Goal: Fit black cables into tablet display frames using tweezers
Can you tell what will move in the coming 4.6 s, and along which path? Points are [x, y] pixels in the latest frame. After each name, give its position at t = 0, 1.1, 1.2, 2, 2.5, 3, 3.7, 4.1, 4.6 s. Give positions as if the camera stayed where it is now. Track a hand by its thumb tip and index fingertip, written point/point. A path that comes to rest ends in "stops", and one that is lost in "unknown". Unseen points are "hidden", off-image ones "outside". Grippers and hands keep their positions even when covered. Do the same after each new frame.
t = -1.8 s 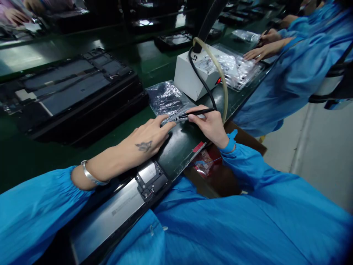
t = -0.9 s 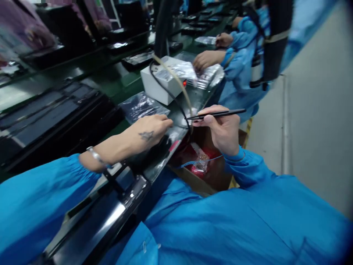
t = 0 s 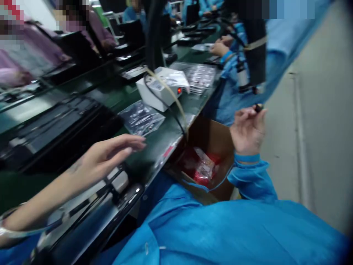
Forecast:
black tweezers: [258, 108] [61, 180] [61, 180] [62, 183] [60, 174] [70, 174] [73, 170] [56, 179] outside
left hand: [131, 153]/[140, 143] [57, 216]/[76, 198] [57, 216]/[76, 199] [57, 216]/[76, 199] [55, 220]/[74, 201] outside outside outside outside
right hand: [254, 109]/[251, 109] [52, 197]/[66, 192] [52, 197]/[66, 192] [54, 197]/[66, 193] [51, 187]/[63, 183] [57, 186]/[66, 181] [59, 184]/[72, 176] [45, 184]/[53, 189] outside

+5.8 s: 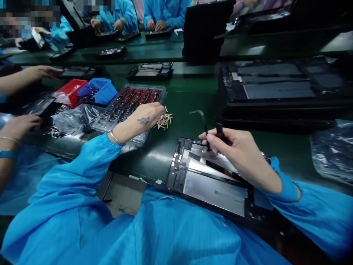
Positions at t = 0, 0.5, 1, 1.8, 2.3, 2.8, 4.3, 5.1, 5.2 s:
black tweezers: [221, 134] [220, 132] [241, 127] [255, 142] [247, 147] [239, 152] [263, 162] [261, 157] [261, 157]
black flex cable: [206, 132] [206, 135] [217, 132] [218, 148] [211, 156] [205, 163] [230, 156] [232, 154] [232, 154]
left hand: [160, 112]/[164, 113] [215, 125]/[210, 136] [214, 140]/[212, 126] [215, 130]/[210, 133] [134, 181]/[140, 180] [150, 175]/[154, 169] [202, 145]/[207, 142] [207, 157]/[214, 155] [207, 156]/[214, 156]
right hand: [206, 133]/[202, 139] [208, 133]/[208, 144] [216, 127]/[216, 134] [220, 140]/[218, 144] unknown

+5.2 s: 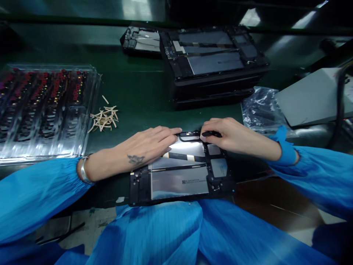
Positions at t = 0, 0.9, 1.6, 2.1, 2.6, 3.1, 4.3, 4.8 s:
black tweezers: [212, 134] [215, 132] [210, 135] [209, 136] [207, 152] [204, 186] [283, 148] [272, 145]
tablet display frame: [181, 166] [181, 166] [181, 166] [181, 166] [177, 166] [181, 164] [221, 133] [215, 136]
black flex cable: [190, 138] [190, 138] [190, 137] [190, 136] [191, 134] [196, 129] hidden hidden
left hand: [168, 149]/[175, 145] [171, 146]/[177, 142] [171, 147]/[181, 139] [170, 145]/[183, 139] [185, 135]/[194, 132] [191, 129]/[188, 125] [173, 107]/[163, 140] [173, 109]/[164, 138]

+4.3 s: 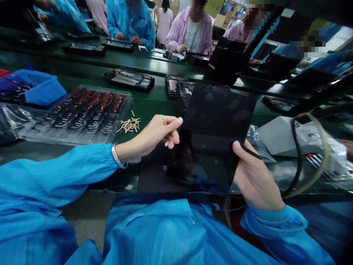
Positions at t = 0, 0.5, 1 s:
tablet display frame: [212, 140] [209, 143] [184, 144]
right hand: [234, 141]/[232, 128] [229, 141]/[226, 131] [219, 164]/[214, 149]

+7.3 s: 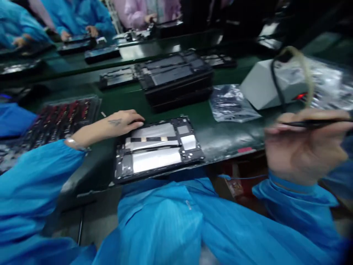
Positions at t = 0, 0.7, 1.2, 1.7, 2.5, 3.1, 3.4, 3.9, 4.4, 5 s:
black tweezers: [314, 123] [164, 111] [164, 112] [164, 113] [173, 108] [170, 108] [135, 118] [142, 110] [145, 111] [148, 115]
black flex cable: hidden hidden hidden hidden hidden [86, 102] [98, 106] [133, 118] [133, 122] [136, 124]
beige backing paper strip: hidden hidden hidden hidden hidden hidden hidden [125, 101] [121, 107] [109, 116]
left hand: [143, 122]/[145, 120] [148, 132]/[153, 132] [148, 131]/[153, 132] [148, 131]/[153, 131] [103, 108]/[108, 112] [82, 100]/[84, 100] [90, 98]/[103, 99] [138, 142]/[142, 137] [126, 120]/[127, 118] [100, 116]/[102, 119]
right hand: [339, 127]/[313, 117] [154, 117]/[158, 121] [155, 119]/[157, 121] [155, 119]/[157, 123] [162, 114]/[162, 115] [159, 109]/[158, 112] [127, 112]/[129, 123] [126, 117]/[134, 121] [130, 120]/[131, 122] [134, 124]/[135, 127]

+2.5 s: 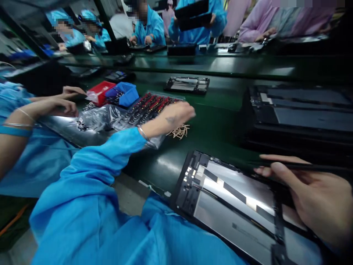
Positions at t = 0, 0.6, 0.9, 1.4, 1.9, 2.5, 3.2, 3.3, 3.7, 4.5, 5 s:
black tweezers: [301, 167] [308, 171] [253, 161] [272, 158] [272, 160] [268, 162] [276, 157] [278, 155] [289, 156] [296, 172] hidden
black flex cable: hidden [176, 100] [189, 111] [245, 156] [242, 161] [237, 161] [239, 148] [241, 144] [253, 156] [257, 163] hidden
beige backing paper strip: hidden hidden hidden [247, 133] [238, 137] [202, 130] hidden hidden hidden hidden hidden
left hand: [194, 115]/[191, 118] [175, 98]/[176, 98] [212, 115]/[217, 117] [236, 187]/[240, 182] [237, 156]/[238, 153] [197, 127]/[193, 128] [250, 149]/[234, 158] [248, 158]/[230, 162] [256, 175]/[249, 149] [255, 155]/[243, 155] [143, 182]/[147, 181]
right hand: [269, 161]/[264, 159] [282, 161]/[269, 157] [248, 150]/[233, 158] [244, 155]/[240, 158] [240, 157]/[235, 157] [236, 160]/[232, 161] [242, 152]/[238, 148] [245, 151]/[240, 143] [250, 150]/[250, 155] [253, 162]/[253, 169] unknown

